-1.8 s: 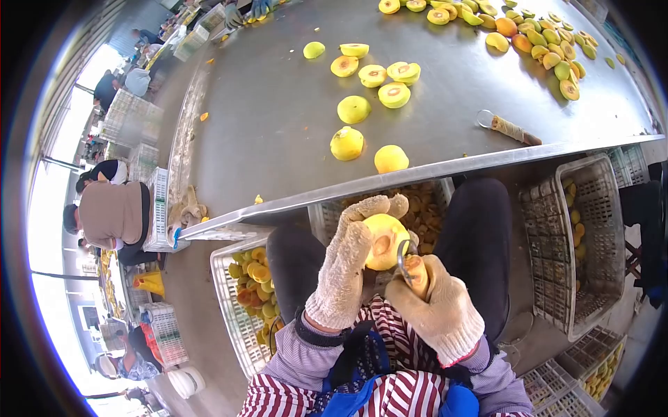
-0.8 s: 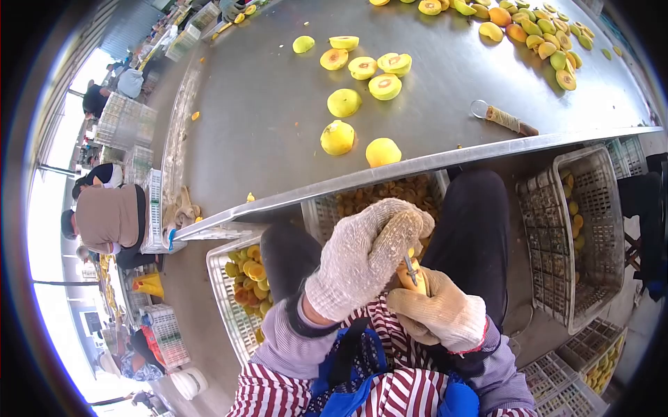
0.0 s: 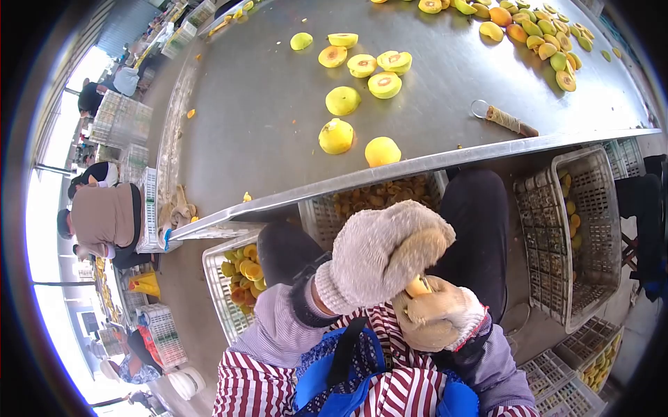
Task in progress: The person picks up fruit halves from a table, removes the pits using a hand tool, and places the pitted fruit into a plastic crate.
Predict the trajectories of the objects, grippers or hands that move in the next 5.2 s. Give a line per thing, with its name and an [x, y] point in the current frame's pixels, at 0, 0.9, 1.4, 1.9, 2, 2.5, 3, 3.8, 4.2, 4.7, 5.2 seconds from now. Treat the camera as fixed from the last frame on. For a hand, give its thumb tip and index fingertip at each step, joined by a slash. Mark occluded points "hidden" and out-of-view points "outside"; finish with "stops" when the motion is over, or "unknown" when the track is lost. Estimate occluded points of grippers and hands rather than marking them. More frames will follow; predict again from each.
pitting tool with light wooden handle: [419, 286] [411, 251] [423, 248] [410, 260] [411, 262] [414, 263] [417, 266] [411, 283] [421, 272] [423, 273] [439, 293]
orange-yellow peach half: [382, 152] [390, 155] [384, 177] [391, 240] [393, 244] [397, 245] [388, 236] [423, 241] [426, 243] [426, 248] [420, 261]
left hand: [441, 248]/[434, 233] [379, 154]/[385, 136] [354, 146]/[393, 144] [371, 195]/[412, 215] [382, 208]/[413, 219] [409, 247]/[414, 225] [353, 215]/[391, 191] [407, 222]/[430, 203] [406, 252]/[425, 212] [392, 247]/[425, 214] [460, 265]/[466, 245]
right hand: [412, 311]/[405, 316] [390, 271]/[397, 274] [398, 266]/[405, 256] [391, 271]/[412, 267] [392, 273]/[412, 268] [397, 273]/[413, 266] [397, 281]/[410, 269] [388, 297]/[389, 276] [399, 283]/[409, 261] [399, 284]/[404, 263] [414, 307]/[420, 316]

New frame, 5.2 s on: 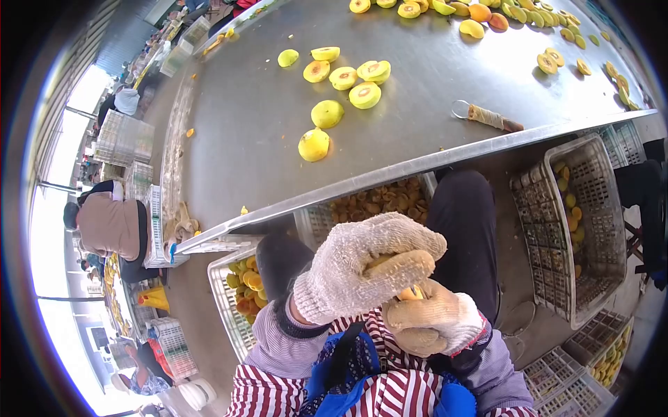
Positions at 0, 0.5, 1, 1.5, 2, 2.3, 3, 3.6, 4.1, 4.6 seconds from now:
pitting tool with light wooden handle: [411, 293] [408, 311] [400, 292] [434, 271] [368, 259] [337, 269] [308, 281] [290, 288] [312, 281] [336, 273]
orange-yellow peach half: [384, 262] [393, 262] [404, 262] [374, 260] hidden hidden hidden hidden hidden hidden
peach pit with flesh: hidden hidden hidden [433, 247] [363, 244] [331, 259] [303, 270] [284, 276] [285, 283] [286, 292]
left hand: [424, 265]/[432, 245] [432, 285]/[446, 265] [394, 252]/[428, 237] [349, 223]/[396, 220] [248, 333]/[253, 332] [290, 350]/[288, 354] [259, 294]/[250, 283] [309, 346]/[305, 334] [235, 331]/[222, 319] [279, 254]/[272, 228]
right hand: [386, 307]/[393, 316] [381, 329]/[367, 318] [377, 316]/[380, 317] [429, 288]/[426, 298] [367, 273]/[376, 286] [340, 285]/[350, 295] [310, 295]/[319, 302] [287, 297]/[301, 304] [281, 316]/[282, 303] [323, 291]/[341, 278]

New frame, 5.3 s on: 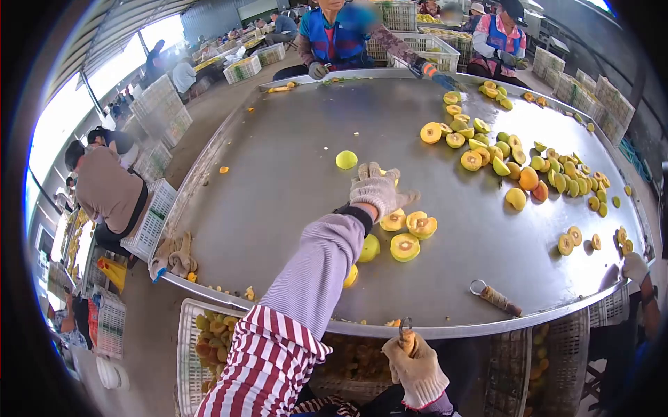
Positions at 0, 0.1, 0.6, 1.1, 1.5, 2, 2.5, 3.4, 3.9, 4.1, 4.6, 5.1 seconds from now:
pitting tool with light wooden handle: [407, 338] [404, 337] [402, 342] [413, 352] [393, 370] [326, 412] [333, 416] [331, 410] [344, 416] outside outside outside
yellow peach half: [405, 247] [405, 247] [405, 247] [378, 316] [363, 368] [310, 380] [337, 393] [318, 387] [335, 392] [340, 396] [342, 401] [352, 397]
large yellow peach half: [422, 225] [422, 225] [436, 289] [410, 304] stops
yellow peach half: [392, 220] [394, 223] [372, 266] [374, 289] [376, 308] stops
yellow peach half: [364, 198] [363, 198] [345, 241] [324, 292] stops
yellow peach half: [388, 175] [390, 175] [324, 259] [305, 272] stops
yellow-green peach half: [368, 248] [368, 248] [303, 266] [286, 268] stops
yellow peach half: [350, 276] [342, 282] [305, 309] [295, 295] stops
left hand: [415, 198]/[397, 171] [422, 202]/[401, 179] [365, 300]/[384, 277] [353, 349]/[364, 313] [353, 406]/[358, 370] [260, 385]/[303, 359] [300, 405]/[326, 374] [284, 390]/[314, 365] [308, 414]/[325, 372] [311, 414]/[339, 378] outside/[345, 382] outside/[375, 391]
right hand: [387, 345]/[389, 348] [387, 340]/[387, 345] [382, 347]/[385, 347] [401, 352]/[390, 347] [375, 376]/[374, 360] outside/[324, 414] outside/[321, 416] [315, 416]/[330, 404] outside outside outside outside

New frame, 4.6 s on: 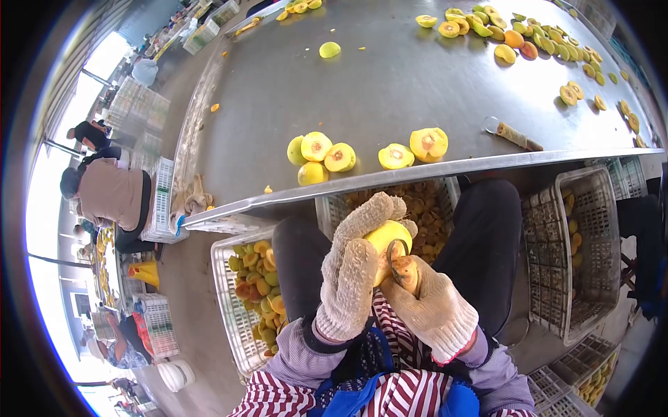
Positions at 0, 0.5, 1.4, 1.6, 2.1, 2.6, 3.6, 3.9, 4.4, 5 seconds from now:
pitting tool with light wooden handle: [405, 272] [419, 277] [432, 271] [428, 281] [417, 306] [411, 307] [415, 281] [415, 281] [412, 282] [432, 261]
yellow peach half: [387, 246] [395, 243] [407, 238] [407, 247] [407, 273] [385, 283] [399, 247] [401, 251] [422, 253] [368, 235]
left hand: [357, 252]/[382, 202] [414, 244]/[419, 205] [422, 244]/[426, 204] [423, 281]/[426, 237] [420, 285]/[435, 257] [413, 290]/[431, 253] [426, 242]/[437, 218] [431, 242]/[440, 220] [415, 240]/[440, 224] [326, 199]/[381, 195]
right hand: [378, 292]/[389, 279] [389, 287]/[394, 298] [405, 286]/[410, 298] [403, 302]/[412, 301] [403, 309]/[385, 286] [391, 320]/[394, 324] [400, 297]/[400, 305] [394, 298]/[398, 306] [395, 299]/[397, 312] [410, 276]/[413, 287]

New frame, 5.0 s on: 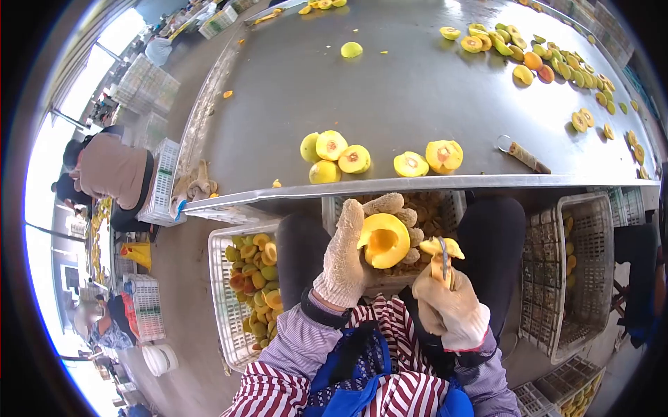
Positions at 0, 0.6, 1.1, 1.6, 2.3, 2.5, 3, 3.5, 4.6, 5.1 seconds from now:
pitting tool with light wooden handle: [443, 271] [456, 242] [381, 253] hidden hidden hidden [427, 254] [486, 127] [470, 150] [470, 150]
pitting tool with twine-wrapped handle: [525, 157] [525, 157] [525, 157] [525, 157] [525, 157] [525, 157] [525, 157] [525, 157] [524, 221] [440, 279]
yellow peach half: [383, 241] [404, 258] hidden hidden hidden hidden hidden hidden hidden hidden
large yellow peach half: [444, 156] [444, 156] [444, 156] [444, 156] [444, 156] [444, 156] [444, 156] [444, 156] [437, 136] [403, 297]
peach pit with flesh: [441, 248] [454, 228] [366, 243] hidden hidden hidden hidden hidden hidden hidden
left hand: [346, 200]/[398, 202] [387, 266]/[394, 226] [248, 273]/[227, 259] [346, 282]/[347, 269] [350, 175]/[333, 148] [345, 158]/[338, 141] [333, 156]/[332, 133] [410, 160]/[411, 131] [436, 140]/[428, 122] [393, 309]/[430, 261]
right hand: [420, 284]/[421, 295] [434, 245]/[431, 236] [350, 269]/[358, 252] [329, 282]/[338, 256] [386, 257]/[392, 247] [393, 254]/[394, 249] [408, 269]/[406, 258] [484, 132]/[488, 124] [533, 223]/[530, 204] [416, 290]/[418, 273]

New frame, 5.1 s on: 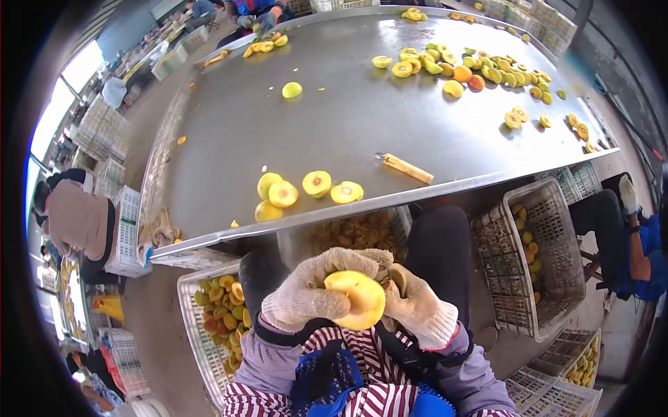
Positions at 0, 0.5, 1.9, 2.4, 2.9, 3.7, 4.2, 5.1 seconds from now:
pitting tool with twine-wrapped handle: [389, 284] [371, 300] [372, 305] [372, 311] [373, 313] [391, 304] [389, 310] [373, 266]
large yellow peach half: [355, 300] [339, 273] [350, 287] [354, 291] [354, 297] [378, 280] [395, 291] hidden
yellow peach half: [316, 185] [316, 185] [316, 185] [316, 185] [316, 185] [316, 185] [316, 185] [331, 184]
left hand: [344, 307]/[372, 267] [324, 266]/[343, 241] [308, 249]/[365, 254] [324, 249]/[376, 265] [363, 249]/[376, 274] [390, 268]/[384, 249] [383, 277]/[404, 256] [328, 189]/[318, 170]
right hand: [368, 295]/[369, 282] [362, 318]/[368, 304] [357, 319]/[372, 305] [354, 329]/[361, 307] [362, 329]/[368, 307] [376, 315]/[384, 337] [396, 321]/[374, 337] [358, 277]/[370, 287]

